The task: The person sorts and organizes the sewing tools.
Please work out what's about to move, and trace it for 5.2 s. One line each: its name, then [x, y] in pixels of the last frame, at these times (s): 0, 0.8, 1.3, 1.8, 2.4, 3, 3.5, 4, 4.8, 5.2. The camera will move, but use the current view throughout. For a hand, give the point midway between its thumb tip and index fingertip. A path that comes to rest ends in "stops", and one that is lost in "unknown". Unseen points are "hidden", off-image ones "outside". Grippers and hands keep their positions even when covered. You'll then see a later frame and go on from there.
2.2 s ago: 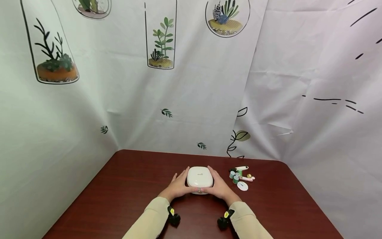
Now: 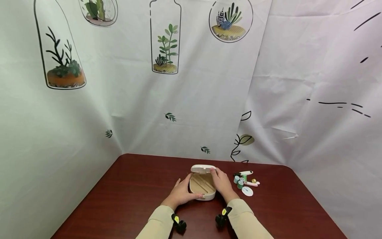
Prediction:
right hand: [209, 169] [211, 167] [211, 170] [212, 169] [212, 170] [210, 173] [207, 181] [206, 189] stops

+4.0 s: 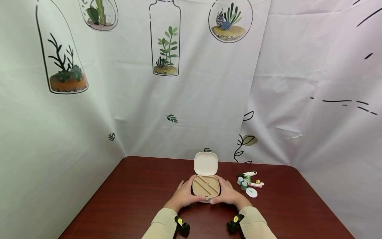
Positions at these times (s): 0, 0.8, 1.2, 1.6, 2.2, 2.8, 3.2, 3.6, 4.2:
tan divided tray: [206, 187] [206, 187] [206, 187] [208, 188] [208, 187] [207, 186] [205, 184] [201, 180] [192, 176]
left hand: [199, 187] [199, 185] [202, 189] [205, 191] [207, 193] [206, 191] [202, 189] [198, 186] [190, 181]

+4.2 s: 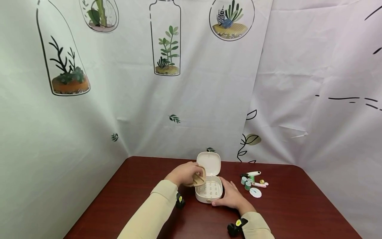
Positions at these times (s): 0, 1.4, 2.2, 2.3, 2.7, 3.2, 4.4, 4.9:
tan divided tray: [195, 177] [184, 174] [181, 180] [180, 181] [180, 182] [180, 182] [181, 178] [182, 177]
left hand: [193, 181] [180, 179] [178, 185] [177, 186] [178, 187] [179, 181] [182, 180] [182, 175]

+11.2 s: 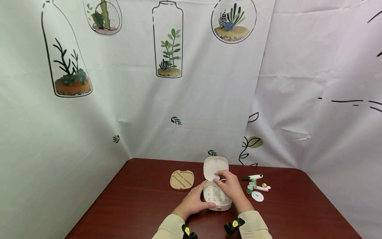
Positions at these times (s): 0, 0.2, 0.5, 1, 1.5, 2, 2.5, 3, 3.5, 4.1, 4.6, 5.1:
light teal thread spool: [217, 179] [213, 180] [210, 183] [210, 184] [210, 185] stops
right hand: [212, 180] [209, 181] [205, 184] [205, 187] [205, 188] [205, 189] [205, 190] [204, 190] [204, 190] [212, 181] [231, 174] [250, 172]

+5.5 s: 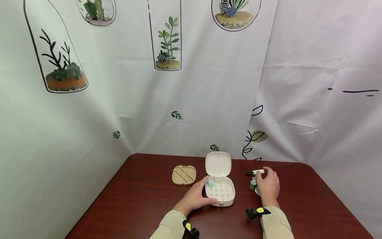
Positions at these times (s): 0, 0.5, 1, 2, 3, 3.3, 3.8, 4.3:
light green thread spool: hidden hidden [261, 176] [261, 175] [253, 168] [250, 168] [244, 168] [236, 170]
right hand: [262, 172] [259, 174] [258, 175] [260, 174] [253, 167] [250, 166] [243, 167] [233, 169]

